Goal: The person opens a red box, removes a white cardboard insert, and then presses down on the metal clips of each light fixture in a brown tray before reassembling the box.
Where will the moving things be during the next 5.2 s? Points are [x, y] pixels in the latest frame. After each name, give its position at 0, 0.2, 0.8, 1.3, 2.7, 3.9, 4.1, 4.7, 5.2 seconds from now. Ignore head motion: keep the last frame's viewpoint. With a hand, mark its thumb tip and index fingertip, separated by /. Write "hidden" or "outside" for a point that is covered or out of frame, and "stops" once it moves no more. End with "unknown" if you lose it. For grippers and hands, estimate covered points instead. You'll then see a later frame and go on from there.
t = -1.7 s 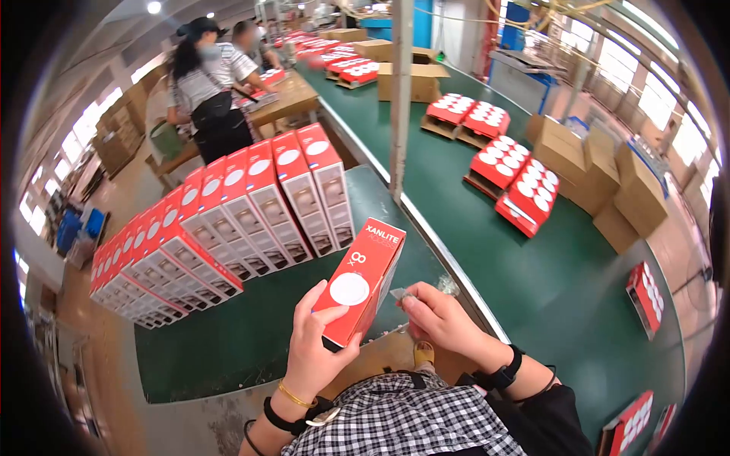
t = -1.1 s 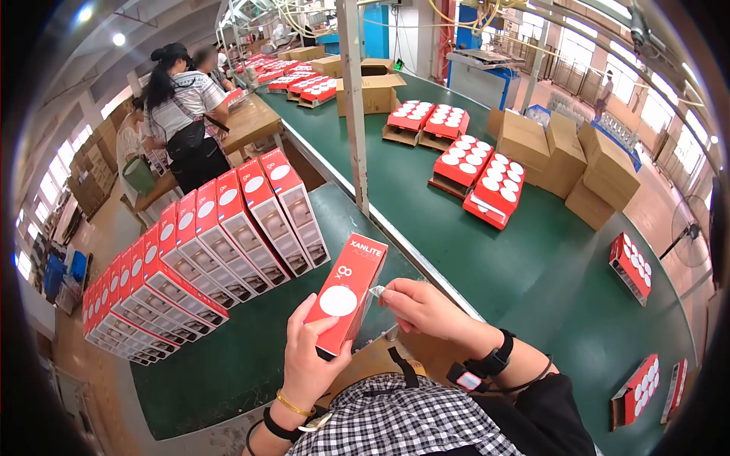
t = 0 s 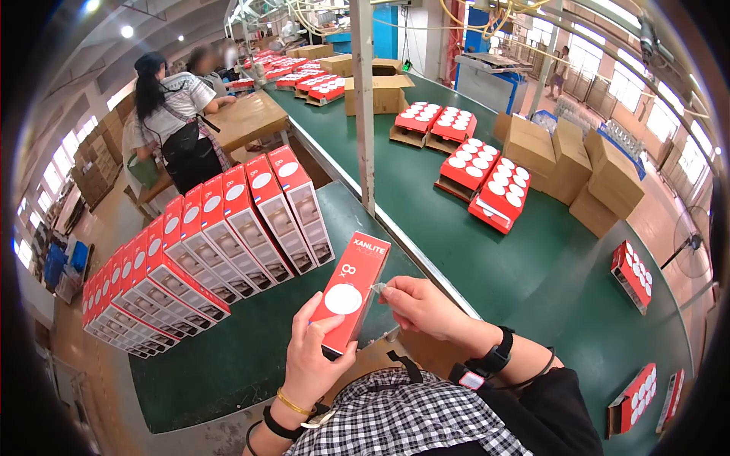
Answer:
red Xanlite product box: [351, 292] [349, 293] [357, 290] [349, 301] [346, 298] [358, 290] [357, 288] [389, 304] [374, 316]
small metal blade: [378, 287] [375, 286] [372, 300] hidden [366, 275] hidden hidden [439, 227] [409, 261]
left hand: [351, 345]/[337, 319] [350, 344]/[336, 317] [350, 342]/[334, 316] [307, 315]/[312, 292] [349, 309]/[340, 301] [338, 300]/[329, 300] [338, 292]/[330, 290] [383, 283]/[379, 279] [402, 305]/[397, 302]
right hand: [384, 290]/[384, 307] [379, 289]/[379, 305] [374, 302]/[377, 317] [391, 279]/[377, 259] [383, 288]/[379, 266] [374, 278]/[372, 249] [374, 275]/[370, 244] [437, 235]/[430, 226] [401, 277]/[393, 256]

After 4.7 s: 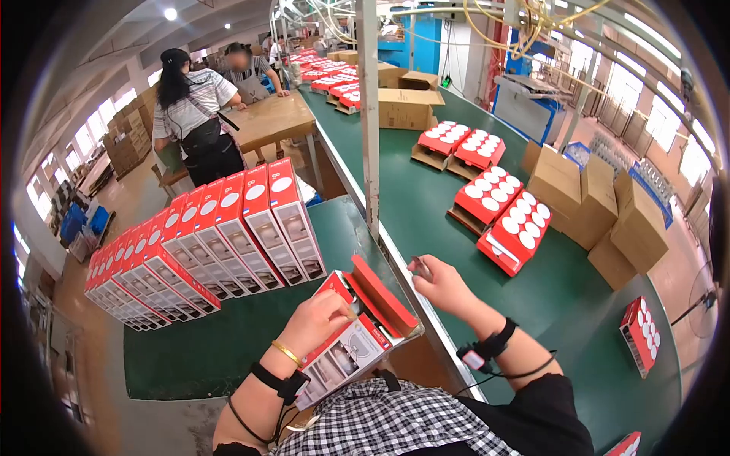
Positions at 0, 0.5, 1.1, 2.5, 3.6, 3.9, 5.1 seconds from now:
red Xanlite product box: [348, 340] [328, 349] [321, 347] [326, 347] [276, 369] [280, 369] [250, 339]
small metal blade: [420, 269] [385, 298] hidden [404, 316] hidden hidden hidden
left hand: [346, 318]/[342, 314] [365, 342]/[359, 339] [365, 345]/[360, 342] [360, 338]/[358, 335] [223, 364]/[206, 362] [224, 375]/[232, 384] [273, 349]/[270, 342]
right hand: [414, 278]/[412, 266] [371, 313]/[371, 289] [369, 307]/[363, 276] [395, 326]/[395, 319] [429, 298]/[424, 306] [428, 299]/[427, 307] [430, 299]/[433, 308]

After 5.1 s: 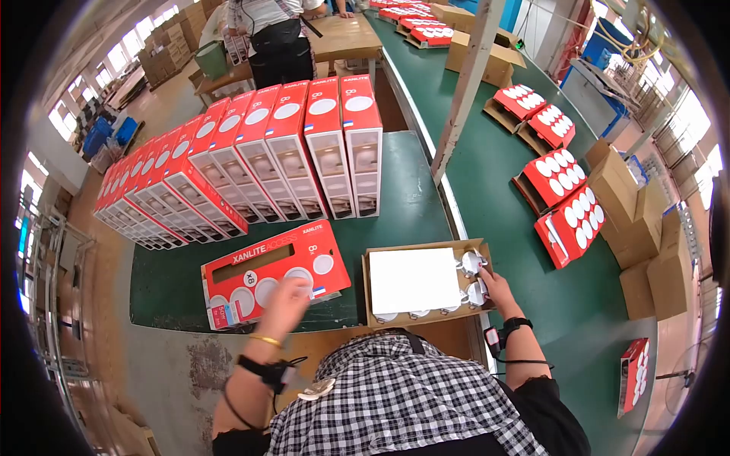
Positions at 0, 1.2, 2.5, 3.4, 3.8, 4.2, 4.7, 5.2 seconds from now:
red and brown cardboard tray of eight lights: [428, 282] [422, 285] [289, 278] [307, 278] stops
white insert sheet: [414, 280] [263, 272] hidden hidden hidden hidden hidden hidden
left hand: [307, 296]/[305, 286] [359, 303]/[353, 303] [223, 308]/[222, 293] [233, 290]/[234, 286] [233, 266]/[235, 261] [236, 266]/[238, 261] [231, 258]/[232, 253] [259, 257]/[260, 256]
right hand: [482, 269]/[480, 279] [481, 272]/[477, 281] [336, 249]/[351, 256] [267, 311]/[251, 295] [264, 292]/[248, 272] [261, 288]/[248, 270] [269, 278]/[257, 261] [290, 272]/[282, 258]

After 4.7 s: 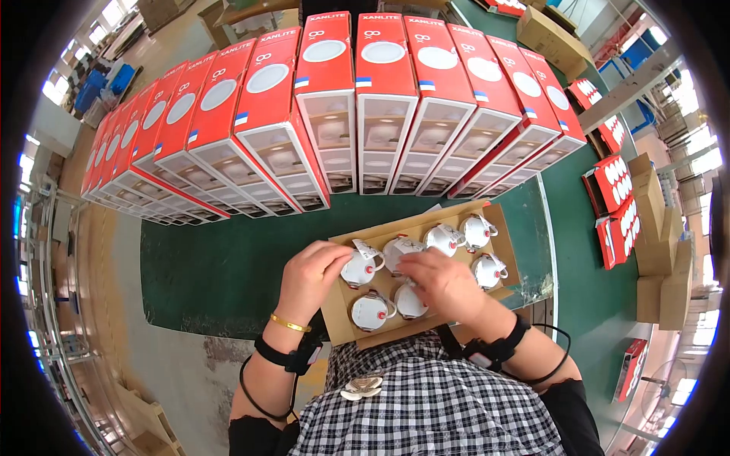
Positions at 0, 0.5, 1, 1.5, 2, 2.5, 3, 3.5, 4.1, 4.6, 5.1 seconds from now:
left hand: [345, 261]/[346, 253] [383, 256]/[383, 255] [387, 255]/[388, 250] [402, 299]/[401, 294] [404, 299]/[403, 294] [404, 299]/[404, 294] [432, 244]/[430, 239] [434, 242]/[434, 238] [444, 287]/[446, 281] stops
right hand: [412, 290]/[398, 269] [426, 276]/[416, 257] [426, 277]/[416, 257] [435, 298]/[431, 274] [430, 307]/[429, 284] [433, 310]/[432, 288] [458, 261]/[457, 241] [461, 258]/[458, 239] [472, 292]/[476, 270] stops

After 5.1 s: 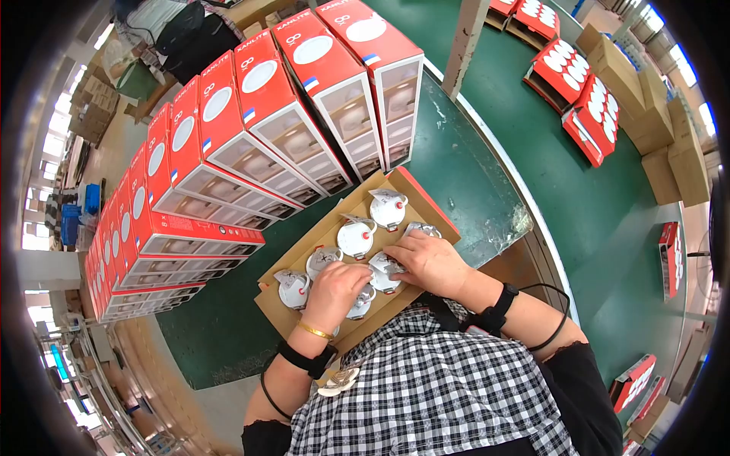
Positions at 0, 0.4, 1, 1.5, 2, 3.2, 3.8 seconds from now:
left hand: [368, 281]/[366, 275] [368, 279]/[367, 274] [366, 282]/[364, 278] [406, 250]/[405, 244] unknown
right hand: [398, 278]/[389, 252] [399, 278]/[389, 253] [420, 263]/[408, 243] [445, 251]/[434, 233] [447, 247]/[434, 232] [416, 221]/[400, 197] [422, 198]/[413, 179]

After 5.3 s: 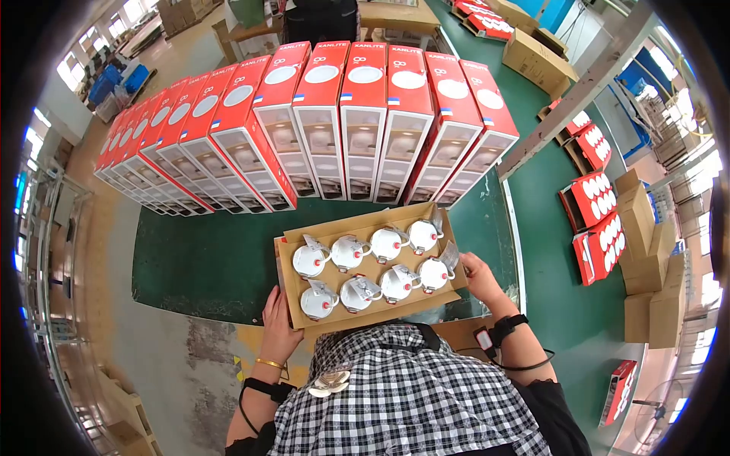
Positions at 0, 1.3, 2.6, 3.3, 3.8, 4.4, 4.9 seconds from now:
red Xanlite product box: hidden hidden [558, 349] [605, 352] [611, 299] [602, 280] [602, 280]
red and brown cardboard tray of eight lights: [367, 269] [361, 253] [549, 319] [609, 327] [618, 282] [613, 268] [613, 268]
small metal blade: hidden hidden hidden hidden [584, 289] [567, 266] hidden
left hand: [307, 325]/[289, 290] [271, 277]/[266, 282] [514, 292]/[509, 285] [578, 283]/[581, 273] [533, 154]/[525, 133] [518, 139]/[513, 109] [537, 200]/[547, 172]
right hand: [452, 273]/[449, 254] [457, 231]/[466, 233] [572, 356]/[570, 351] [586, 361]/[583, 361] [598, 288]/[592, 287] [583, 264]/[573, 262] [554, 317]/[548, 312]

